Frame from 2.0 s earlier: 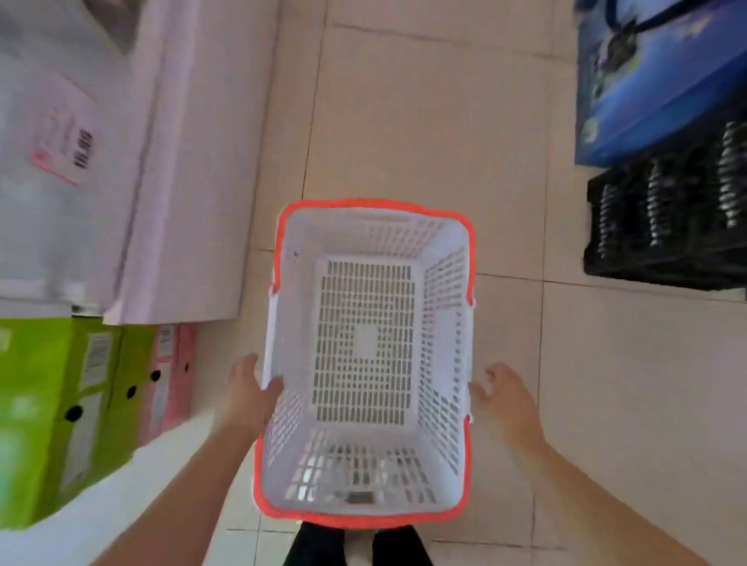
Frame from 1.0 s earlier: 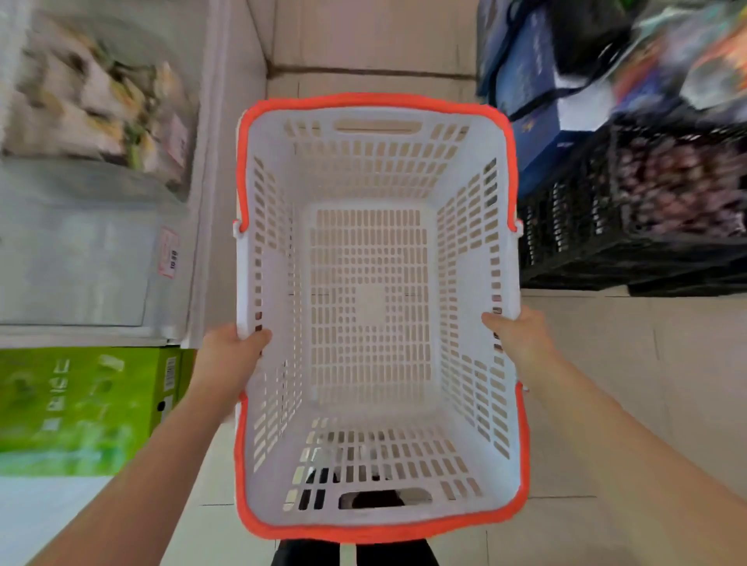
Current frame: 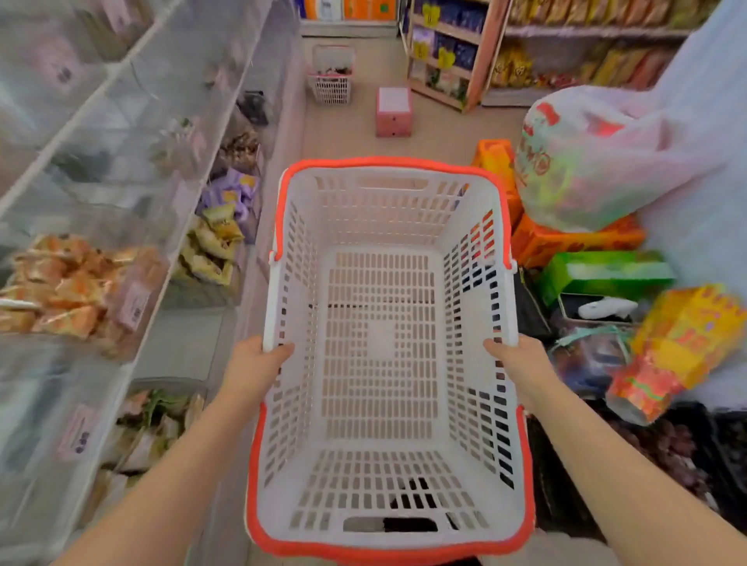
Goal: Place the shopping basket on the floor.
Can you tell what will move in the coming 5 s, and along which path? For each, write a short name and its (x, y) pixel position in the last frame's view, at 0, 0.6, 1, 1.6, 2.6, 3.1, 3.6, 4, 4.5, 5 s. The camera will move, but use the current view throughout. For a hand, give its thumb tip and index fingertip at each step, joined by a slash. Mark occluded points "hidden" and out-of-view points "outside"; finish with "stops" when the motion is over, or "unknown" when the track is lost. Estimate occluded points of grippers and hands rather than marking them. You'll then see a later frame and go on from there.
white shopping basket with orange handles: (388, 350) (399, 194) (382, 125) (382, 60) (357, 13) (345, 15) (334, 8) (333, 16) (341, 34) (337, 67)
left hand: (291, 341)/(292, 341) (339, 165)/(338, 168) (332, 88)/(330, 95) (342, 31)/(341, 36) outside outside outside outside (337, 5)/(337, 9) (332, 39)/(331, 42)
right hand: (483, 342)/(482, 339) (466, 165)/(467, 165) (437, 100)/(438, 103) (422, 30)/(422, 36) outside outside outside outside outside/(332, 2) (332, 37)/(329, 38)

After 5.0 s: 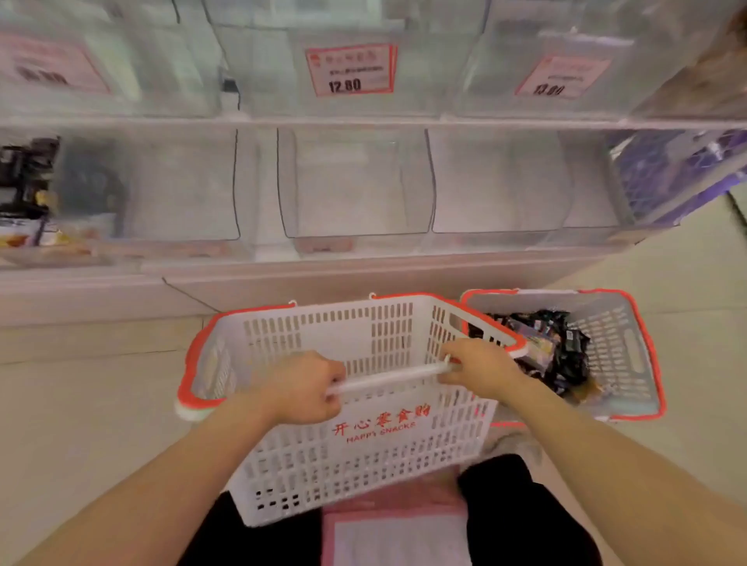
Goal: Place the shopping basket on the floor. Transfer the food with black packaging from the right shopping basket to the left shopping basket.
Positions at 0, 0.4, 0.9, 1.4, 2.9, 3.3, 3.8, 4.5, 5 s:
white shopping basket with orange handles: (356, 397) (368, 374) (354, 365) (331, 339) (317, 340) stops
first small bunch of black snack packets: hidden hidden hidden hidden hidden hidden (493, 349) (493, 364) (490, 366)
second small bunch of black snack packets: hidden hidden hidden hidden (511, 367) (511, 367) (511, 367) (522, 377) (523, 375)
left hand: (338, 389)/(338, 384) (371, 379)/(367, 367) (381, 411)/(380, 408) (376, 429)/(372, 419) (471, 362)/(467, 349) (490, 359)/(484, 335) (503, 355)/(496, 339) (508, 371)/(507, 350) (511, 372)/(505, 353)
right hand: (437, 374)/(442, 361) (402, 366)/(410, 361) (419, 416)/(424, 406) (431, 426)/(409, 408) (510, 387)/(498, 373) (527, 368)/(535, 355) (514, 371)/(519, 358) (527, 381)/(524, 363) (524, 375)/(527, 365)

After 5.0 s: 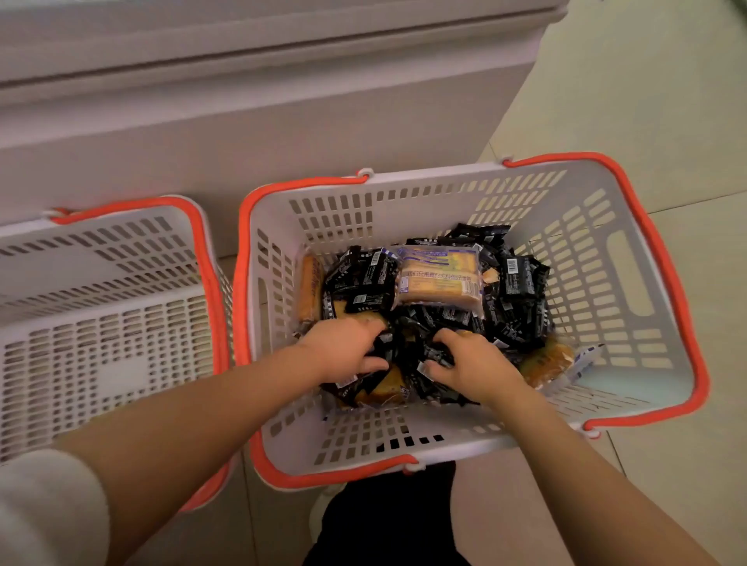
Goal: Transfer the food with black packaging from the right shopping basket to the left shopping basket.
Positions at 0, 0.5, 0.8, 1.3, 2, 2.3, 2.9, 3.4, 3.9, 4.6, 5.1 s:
first small bunch of black snack packets: (373, 348) (150, 350) (184, 401) (171, 406) (171, 406) (171, 406) hidden hidden hidden hidden hidden
second small bunch of black snack packets: (437, 355) (209, 330) (221, 410) (203, 386) (203, 386) (203, 386) hidden hidden hidden hidden hidden
third small bunch of black snack packets: hidden hidden hidden (363, 367) (363, 367) (379, 360) (373, 377) (363, 377) (360, 382) (352, 314) (155, 369)
fourth small bunch of black snack packets: hidden hidden hidden hidden hidden (443, 362) (451, 371) (444, 374) (451, 370) (436, 347) (91, 368)
left hand: (391, 357)/(385, 321) (86, 314)/(90, 330) (133, 404)/(123, 415) (265, 364)/(285, 339) (344, 376)/(358, 360) (377, 369)/(378, 345) (389, 375)/(379, 337) (352, 383)/(363, 351) (366, 400)/(373, 356) (374, 333)/(362, 280) (118, 385)/(107, 384)
right hand: (422, 359)/(432, 337) (113, 349)/(142, 293) (154, 462)/(152, 389) (340, 326)/(344, 313) (393, 358)/(389, 320) (440, 348)/(438, 334) (431, 371)/(433, 350) (442, 381)/(441, 359) (438, 373)/(451, 343) (418, 358)/(422, 329) (100, 371)/(134, 334)

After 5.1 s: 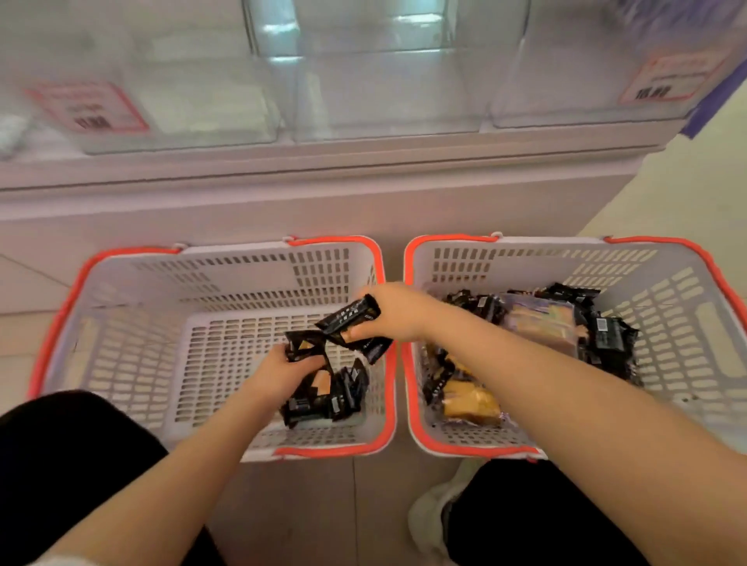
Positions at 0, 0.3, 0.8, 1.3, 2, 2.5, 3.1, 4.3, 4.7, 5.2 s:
third small bunch of black snack packets: (307, 359) (289, 394) (306, 382) (306, 382) (306, 382) (306, 382) (306, 382) (306, 382) (306, 382) hidden
fourth small bunch of black snack packets: (356, 327) (331, 392) (340, 383) (340, 383) (340, 383) (340, 383) (340, 383) (340, 383) (340, 383) hidden
clear and purple cake packet: (542, 323) (542, 323) (542, 323) (534, 321) (529, 383) stops
fifth small bunch of black snack packets: hidden hidden hidden hidden (477, 318) (490, 319) (485, 323) (487, 317) (334, 331) (302, 402)
large bunch of black snack packets: hidden hidden hidden hidden (531, 314) (526, 329) (520, 340) (576, 306) (404, 305) (337, 396)
left hand: (323, 354)/(317, 352) (292, 391)/(277, 387) (400, 360)/(411, 336) (469, 338)/(470, 320) (468, 314)/(461, 293) (504, 311)/(493, 294) (505, 332)/(476, 302) (500, 319)/(489, 299) (340, 301)/(336, 299) (308, 368)/(311, 360)
right hand: (346, 334)/(354, 317) (335, 393)/(336, 347) (432, 327)/(429, 305) (539, 320)/(552, 302) (534, 321)/(536, 328) (513, 330)/(539, 319) (507, 347)/(529, 342) (572, 296)/(592, 283) (391, 300)/(390, 292) (332, 353)/(344, 339)

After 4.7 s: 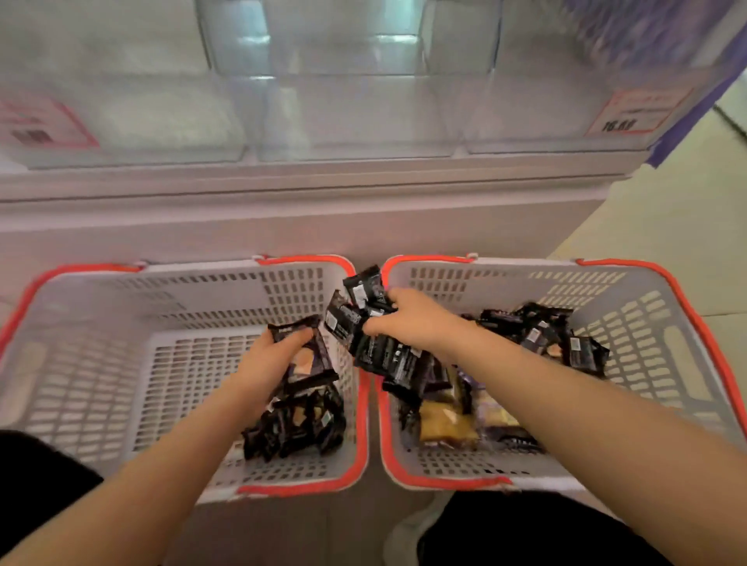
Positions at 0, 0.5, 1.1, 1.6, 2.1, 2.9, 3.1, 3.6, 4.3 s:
fifth small bunch of black snack packets: (303, 357) (269, 433) hidden hidden hidden hidden hidden hidden hidden
large bunch of black snack packets: (376, 333) (306, 426) hidden hidden hidden hidden hidden hidden hidden
sixth small bunch of black snack packets: hidden hidden hidden (464, 330) (457, 334) (447, 341) (448, 345) (464, 359) (463, 342)
seventh small bunch of black snack packets: hidden hidden hidden (502, 325) (498, 331) (512, 350) (509, 356) (522, 343) (522, 343)
left hand: (310, 326)/(306, 323) (276, 396)/(280, 387) (453, 336)/(456, 332) (466, 335)/(456, 310) (465, 338)/(453, 311) (452, 343)/(452, 319) (453, 352)/(447, 329) (474, 365)/(484, 337) (476, 343)/(482, 317)
right hand: (362, 327)/(362, 317) (301, 381)/(315, 364) (519, 351)/(520, 347) (507, 325)/(502, 306) (496, 324)/(502, 312) (507, 351)/(538, 328) (504, 359)/(525, 330) (517, 338)/(548, 319) (531, 328)/(564, 324)

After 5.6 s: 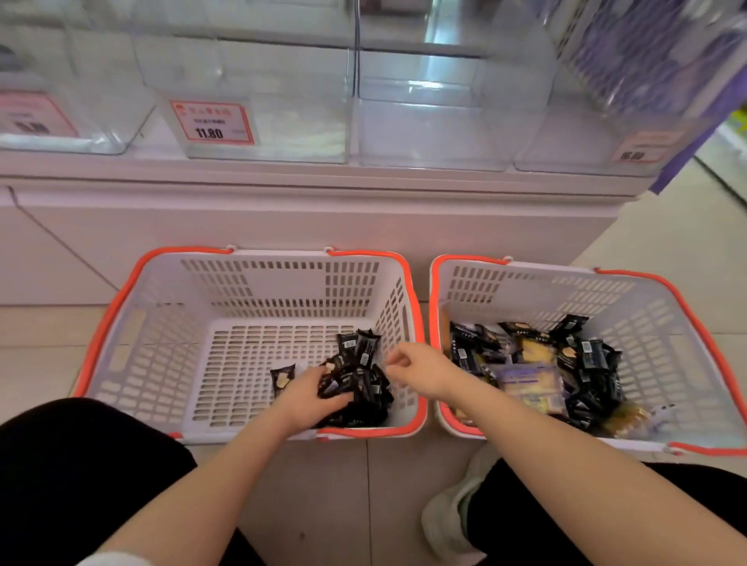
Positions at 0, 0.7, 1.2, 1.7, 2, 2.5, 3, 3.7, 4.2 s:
sixth small bunch of black snack packets: (342, 383) (334, 349) stops
eighth small bunch of black snack packets: hidden hidden (468, 355) (468, 355) (471, 357) (467, 344) (476, 344) (475, 345) (485, 334)
ninth small bunch of black snack packets: hidden hidden (491, 336) (495, 339) (505, 347) (488, 348) (510, 344) (505, 365) (501, 363)
left hand: (350, 396)/(335, 375) (492, 350)/(492, 342) (455, 367)/(453, 361) (453, 361)/(456, 356) (453, 336)/(453, 336) (478, 352)/(446, 326) (476, 346)/(467, 333) (475, 370)/(468, 327) (495, 343)/(482, 317)
right hand: (385, 367)/(384, 362) (531, 337)/(530, 342) (497, 337)/(498, 343) (491, 348)/(501, 353) (507, 348)/(515, 358) (476, 356)/(490, 337) (509, 347)/(511, 344) (502, 385)/(500, 355) (500, 375)/(503, 355)

